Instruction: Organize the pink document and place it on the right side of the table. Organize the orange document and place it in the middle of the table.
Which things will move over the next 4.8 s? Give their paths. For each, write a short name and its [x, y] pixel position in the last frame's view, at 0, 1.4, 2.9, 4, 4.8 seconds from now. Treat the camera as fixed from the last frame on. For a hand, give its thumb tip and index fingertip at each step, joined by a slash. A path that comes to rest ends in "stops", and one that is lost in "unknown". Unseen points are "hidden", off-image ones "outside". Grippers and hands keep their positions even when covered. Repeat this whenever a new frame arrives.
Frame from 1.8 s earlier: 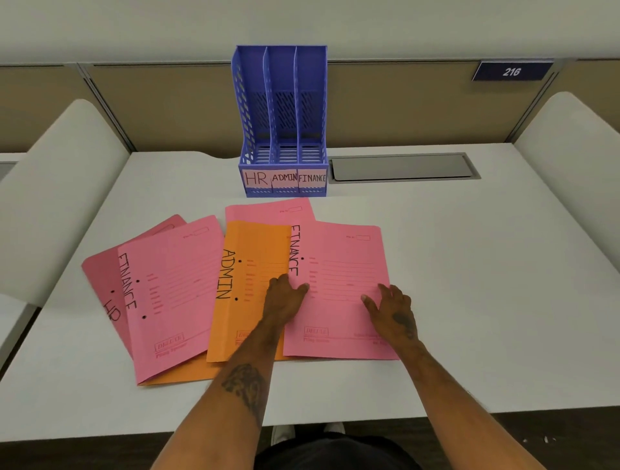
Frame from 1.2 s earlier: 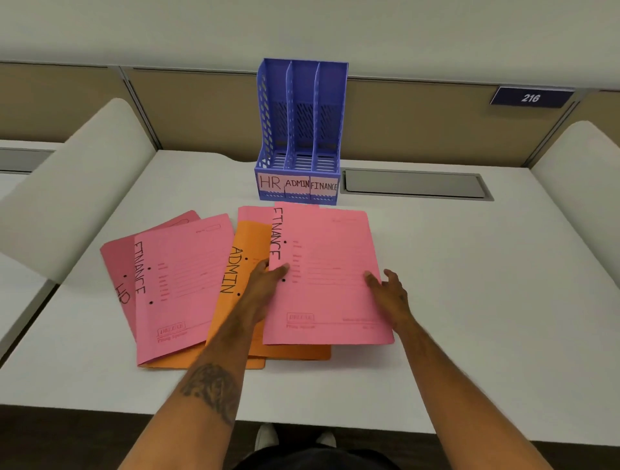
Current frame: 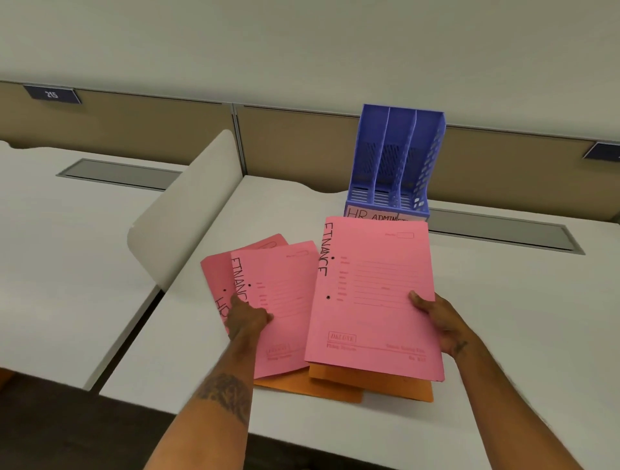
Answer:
pink FINANCE folder: [376, 295] [381, 296] outside outside hidden
pink FINANCE folder: [277, 306] [361, 284] [595, 368] [604, 384] outside
left hand: [271, 319]/[244, 303] [324, 258]/[325, 255] [591, 339]/[584, 333] outside/[580, 347] [497, 325]/[464, 285]
right hand: [408, 293]/[404, 288] [434, 277]/[401, 279] outside outside [569, 321]/[572, 297]

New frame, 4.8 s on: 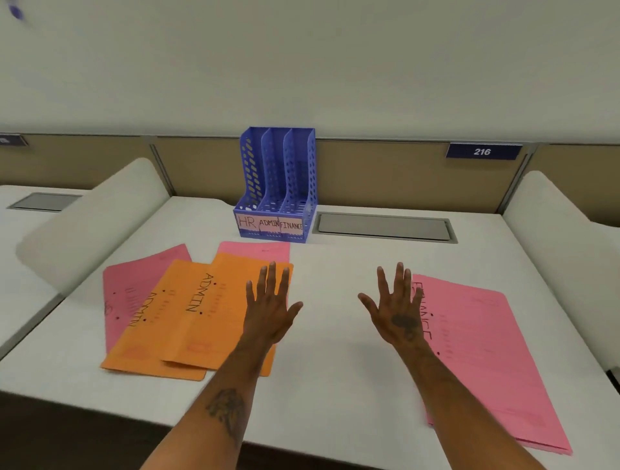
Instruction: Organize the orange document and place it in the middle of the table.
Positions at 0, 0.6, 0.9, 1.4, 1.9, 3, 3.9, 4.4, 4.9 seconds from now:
orange ADMIN folder: [231, 312] [231, 312] [231, 312] [234, 311] [219, 294] [230, 285] [229, 274] [210, 273] [240, 288]
orange ADMIN folder: [157, 325] [157, 325] [157, 325] [157, 325] [157, 325] [186, 322] [128, 238] [190, 274] [235, 288]
left hand: [299, 300]/[281, 269] [195, 309]/[187, 280] [205, 306]/[188, 279] [204, 309]/[186, 299] [182, 279]/[184, 266] [158, 321]/[140, 308] [79, 213]/[86, 216] [145, 262]/[154, 260] [198, 265]/[204, 254]
right hand: [364, 293]/[383, 275] [252, 298]/[280, 279] [250, 297]/[276, 282] [237, 318]/[265, 301] [247, 291]/[278, 285] [243, 278]/[254, 274] [240, 266]/[251, 262] [226, 257]/[231, 258] [260, 274]/[271, 273]

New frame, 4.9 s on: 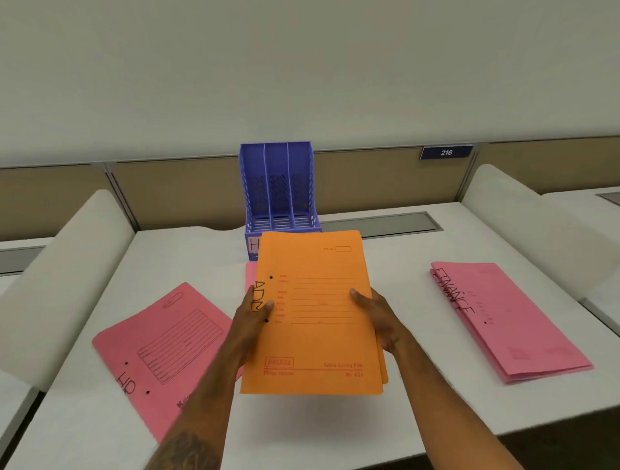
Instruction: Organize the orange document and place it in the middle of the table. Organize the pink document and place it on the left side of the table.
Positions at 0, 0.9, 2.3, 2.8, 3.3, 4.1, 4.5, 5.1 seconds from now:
orange ADMIN folder: [322, 310] [416, 322] hidden hidden hidden hidden hidden hidden
orange ADMIN folder: [312, 312] [410, 324] [400, 321] stops
light pink HR folder: [251, 275] [251, 275] [251, 275] [290, 312] [289, 314] [184, 354] [190, 355] [272, 336]
darker pink HR folder: [170, 351] [170, 351] [170, 351] [170, 351] [170, 351] [194, 363] [205, 369] [285, 351]
left hand: [272, 297]/[267, 284] [383, 323]/[371, 311] [299, 312]/[269, 288] [273, 323]/[253, 302] [266, 299]/[254, 296] [151, 363]/[124, 367] [150, 359]/[122, 360] [239, 317]/[228, 311]
right hand: [349, 290]/[345, 288] [433, 308]/[441, 301] [340, 295]/[347, 273] [305, 315]/[325, 303] [311, 307]/[324, 303] [210, 325]/[223, 314] [214, 329]/[229, 316] [301, 329]/[317, 314]

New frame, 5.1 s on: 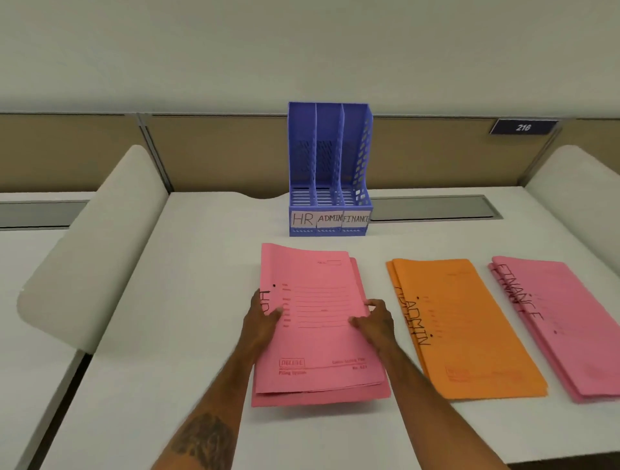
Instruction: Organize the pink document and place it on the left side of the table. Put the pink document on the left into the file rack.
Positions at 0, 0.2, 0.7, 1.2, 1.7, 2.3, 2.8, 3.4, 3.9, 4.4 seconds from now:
light pink HR folder: [314, 320] [332, 328] [334, 333] [340, 329] [353, 239] [337, 158] [316, 120] [305, 110] [294, 135] [293, 150]
darker pink HR folder: [320, 331] [330, 340] [325, 340] [329, 321] stops
left hand: [289, 304]/[274, 294] [298, 323]/[289, 308] [303, 330]/[271, 319] [316, 335]/[293, 321] [339, 258]/[324, 253] [325, 193]/[313, 188] [314, 227]/[289, 177] [307, 238]/[295, 198] [305, 240]/[293, 201] [303, 242]/[289, 203]
right hand: [350, 319]/[367, 304] [368, 328]/[383, 310] [371, 334]/[386, 319] [366, 339]/[381, 321] [329, 215]/[350, 213] [338, 101]/[352, 90] [315, 61]/[330, 52] [301, 90]/[310, 79] [290, 124]/[297, 115] [287, 144]/[296, 135]

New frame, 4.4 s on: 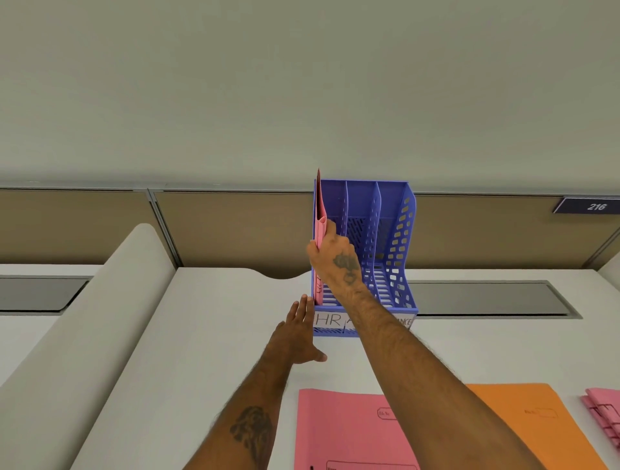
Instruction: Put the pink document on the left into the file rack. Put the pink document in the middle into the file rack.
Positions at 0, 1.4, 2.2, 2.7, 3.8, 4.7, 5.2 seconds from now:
light pink HR folder: [320, 244] [354, 263] [354, 263] [354, 263] [354, 263] [350, 239] [325, 245]
darker pink HR folder: [353, 431] [353, 431] [348, 451] [355, 451] [376, 299] [404, 243] [376, 200]
left hand: [328, 355]/[312, 299] outside/[326, 418] outside outside [419, 409]/[392, 363] [350, 274]/[369, 219] [328, 275]/[327, 217]
right hand: [313, 239]/[324, 226] outside/[432, 408] outside outside [411, 302]/[425, 300] [414, 185]/[448, 165] [391, 128]/[416, 110]

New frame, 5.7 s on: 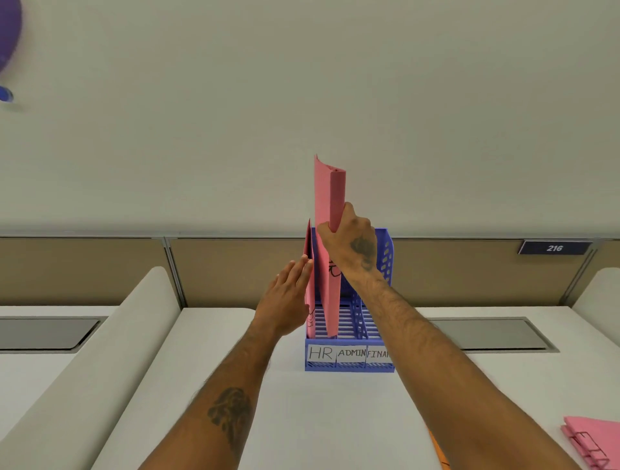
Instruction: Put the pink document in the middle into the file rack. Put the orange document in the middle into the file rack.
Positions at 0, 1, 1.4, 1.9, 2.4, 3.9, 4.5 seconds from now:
orange ADMIN folder: [441, 455] [441, 455] [441, 455] [441, 455] [441, 455] outside outside
darker pink HR folder: [329, 247] [322, 283] [328, 283] stops
left hand: [317, 304]/[309, 258] [305, 299]/[304, 261] [309, 308]/[306, 260] [322, 364]/[306, 311] [377, 422]/[361, 365] outside outside/[487, 447]
right hand: [323, 217]/[340, 209] [315, 276]/[333, 270] [325, 304]/[341, 271] [345, 373]/[362, 326] [433, 435]/[436, 373] outside [563, 451]/[556, 442]

